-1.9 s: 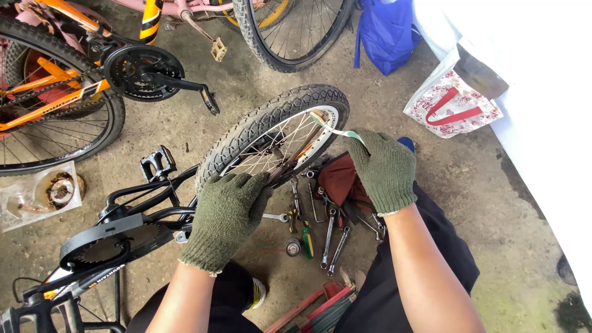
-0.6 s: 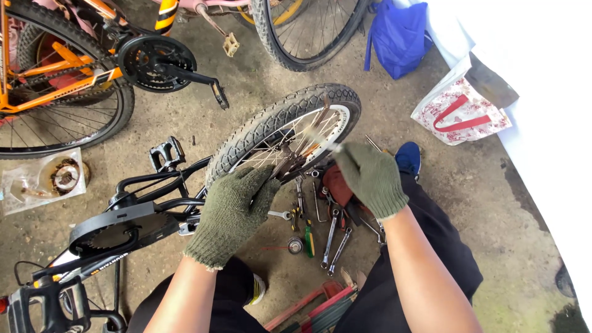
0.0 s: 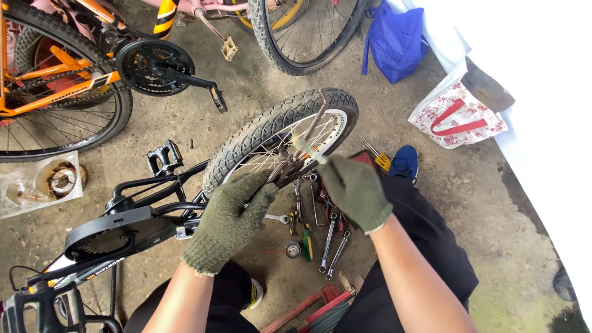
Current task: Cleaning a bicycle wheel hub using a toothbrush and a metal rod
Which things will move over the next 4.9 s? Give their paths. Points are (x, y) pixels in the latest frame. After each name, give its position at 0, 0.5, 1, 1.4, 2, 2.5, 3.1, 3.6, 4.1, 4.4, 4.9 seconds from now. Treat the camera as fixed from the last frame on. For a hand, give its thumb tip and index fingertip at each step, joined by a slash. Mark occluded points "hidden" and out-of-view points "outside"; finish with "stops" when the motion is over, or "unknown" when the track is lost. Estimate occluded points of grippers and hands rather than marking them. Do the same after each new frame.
green and white toothbrush: (316, 155) (332, 140) (305, 169) (341, 129) (333, 142) (290, 181) (276, 193) (275, 188) (269, 198) (270, 205) (279, 190)
metal bicycle kickstand rod with bracket: (292, 161) (297, 167) (292, 161) (296, 169) (295, 160) (266, 130) (221, 119) (202, 123) (190, 122) (203, 124) (201, 128)
left hand: (276, 180)/(282, 163) (277, 191)/(285, 180) (269, 187)/(277, 177) (278, 193)/(287, 186) (275, 189)/(287, 179) (265, 161)/(269, 137) (225, 144)/(233, 118) (203, 124)/(218, 127) (199, 132)/(219, 134) (219, 141)/(224, 139) (205, 144)/(229, 150)
right hand: (319, 166)/(327, 177) (329, 156)/(334, 157) (309, 179)/(310, 183) (332, 157)/(327, 155) (319, 166)/(322, 170) (290, 198)/(293, 192) (281, 210)/(281, 212) (274, 206)/(285, 219) (279, 233)/(282, 204) (277, 220)/(284, 210) (285, 202)/(290, 200)

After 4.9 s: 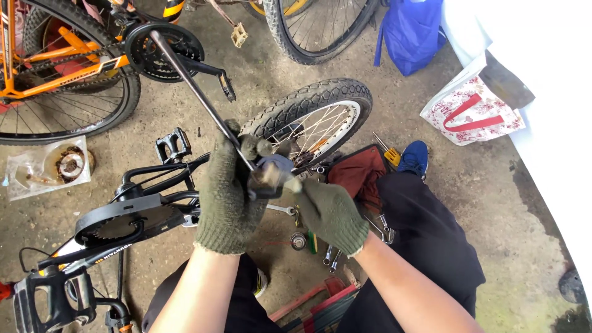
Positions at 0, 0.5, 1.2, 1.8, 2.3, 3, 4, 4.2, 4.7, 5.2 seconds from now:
green and white toothbrush: (290, 183) (290, 181) (287, 174) (287, 174) (284, 181) (276, 197) (333, 147) (333, 153) (341, 150) (344, 136)
metal bicycle kickstand rod with bracket: (216, 117) (207, 123) (211, 117) (219, 116) (211, 119) (246, 110) (312, 149) (311, 152) (308, 163) (312, 163)
left hand: (219, 134)/(244, 141) (213, 139)/(233, 127) (218, 137)/(229, 124) (221, 139)/(231, 127) (217, 133)/(229, 126) (231, 124)/(254, 124) (295, 158)/(300, 149) (298, 162)/(303, 156) (308, 177)/(310, 175) (306, 177)/(304, 188)
right hand: (295, 196)/(301, 194) (294, 199)/(296, 195) (285, 201)/(286, 211) (284, 201)/(284, 207) (276, 205)/(282, 213) (276, 210)/(283, 210) (334, 162)/(338, 158) (339, 161)/(344, 167) (344, 159)/(347, 162) (342, 154)/(348, 159)

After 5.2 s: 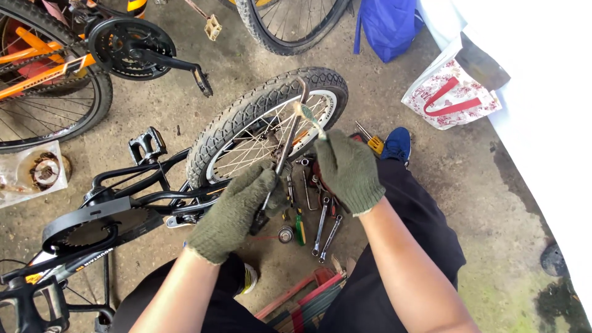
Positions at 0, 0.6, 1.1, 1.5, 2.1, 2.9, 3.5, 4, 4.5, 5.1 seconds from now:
green and white toothbrush: (317, 127) (324, 119) (297, 154) (302, 143) (331, 131) (304, 136) (306, 139) (311, 132) (327, 125) (316, 128)
metal bicycle kickstand rod with bracket: (284, 155) (290, 154) (276, 151) (275, 156) (296, 170) (276, 155) (271, 182) (271, 185) (272, 182) (271, 161)
left hand: (278, 171)/(278, 182) (294, 177)/(287, 169) (290, 174)/(288, 171) (274, 182)/(279, 187) (296, 183)/(298, 171) (283, 164)/(287, 138) (290, 172)/(296, 162) (275, 171)/(293, 166) (274, 170)/(299, 176) (280, 166)/(285, 141)
right hand: (316, 145)/(322, 149) (315, 147)/(323, 142) (302, 166)/(308, 164) (307, 158)/(310, 158) (304, 143)/(306, 167) (308, 154)/(310, 150) (310, 149)/(313, 143) (314, 147)/(316, 142) (335, 128)/(343, 125) (319, 150)/(315, 150)

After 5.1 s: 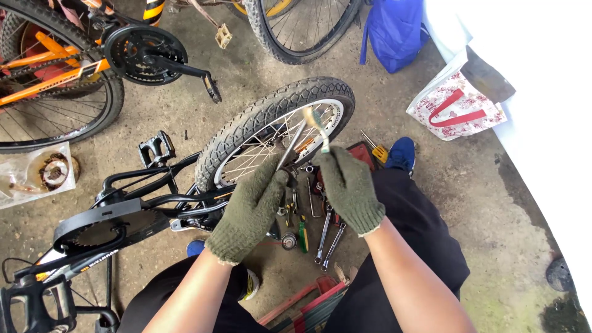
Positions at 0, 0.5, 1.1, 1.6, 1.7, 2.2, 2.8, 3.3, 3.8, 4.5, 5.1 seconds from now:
green and white toothbrush: (324, 135) (344, 124) (318, 133) (301, 147) (313, 138) (318, 137) (326, 128) (316, 138) (307, 144) (295, 156) (295, 161)
metal bicycle kickstand rod with bracket: (280, 166) (278, 161) (278, 161) (280, 161) (285, 162) (281, 163) (282, 164) (284, 164) (280, 164) (266, 176) (268, 178)
left hand: (289, 171)/(294, 148) (286, 166)/(287, 144) (288, 163)/(288, 142) (290, 170)/(289, 146) (295, 175)/(294, 153) (294, 164)/(290, 148) (295, 170)/(291, 149) (297, 169)/(294, 151) (293, 170)/(289, 153) (258, 182)/(260, 170) (253, 189)/(258, 177)
right hand: (327, 157)/(323, 157) (324, 151)/(318, 156) (311, 164)/(308, 175) (303, 166)/(300, 180) (305, 160)/(303, 176) (314, 156)/(309, 164) (308, 160)/(307, 165) (309, 161)/(307, 167) (313, 160)/(307, 165) (309, 167)/(306, 160) (307, 174)/(307, 169)

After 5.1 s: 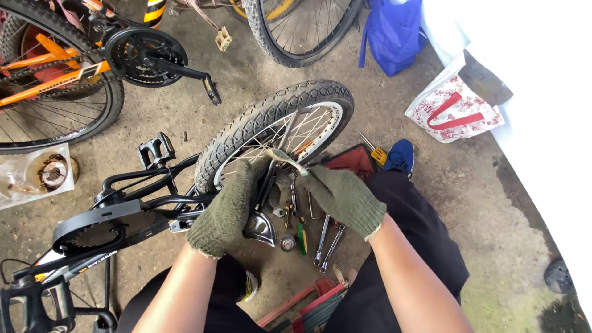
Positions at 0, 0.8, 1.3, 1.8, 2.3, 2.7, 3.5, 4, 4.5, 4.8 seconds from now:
green and white toothbrush: (295, 164) (321, 130) (294, 165) (302, 169) (325, 150) (392, 120) (378, 110) (296, 155) (321, 131) (325, 124)
metal bicycle kickstand rod with bracket: (268, 179) (275, 178) (265, 178) (228, 152) (235, 156) (281, 161) (295, 162) (269, 145) (275, 148) (274, 149)
left hand: (253, 191)/(257, 179) (254, 187)/(263, 173) (271, 164)/(285, 146) (238, 138)/(253, 142) (219, 145)/(227, 138) (213, 141)/(222, 125) (276, 176)/(279, 167) (261, 156)/(269, 155) (262, 161)/(271, 161) (262, 164)/(269, 177)
right hand: (307, 177)/(307, 172) (321, 160)/(323, 154) (307, 175)/(308, 163) (283, 193)/(287, 185) (297, 169)/(293, 171) (353, 140)/(352, 143) (340, 138)/(352, 139) (310, 164)/(312, 159) (319, 155)/(321, 143) (315, 161)/(315, 154)

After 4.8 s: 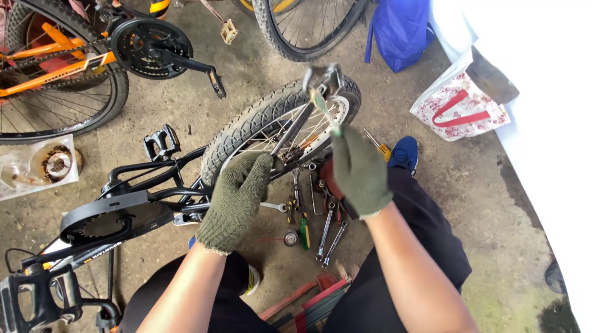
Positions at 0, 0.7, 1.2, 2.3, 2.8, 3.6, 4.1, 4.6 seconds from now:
green and white toothbrush: (331, 121) (316, 147) (367, 106) (336, 125) (336, 126) (336, 120) (351, 131) (342, 137)
metal bicycle kickstand rod with bracket: (281, 144) (295, 147) (301, 146) (294, 146) (294, 148) (291, 148) (313, 156) (322, 151)
left hand: (269, 159)/(276, 172) (277, 172)/(278, 190) (284, 173)/(286, 196) (284, 171)/(286, 164) (283, 172)/(279, 161) (281, 167)/(281, 164) (304, 182)/(299, 170) (312, 178)/(304, 147)
right hand: (320, 158)/(320, 151) (321, 158)/(323, 150) (338, 148)/(337, 134) (342, 140)/(336, 136) (345, 137)/(342, 144) (333, 143)/(332, 146) (328, 150)/(329, 152) (315, 161)/(317, 163)

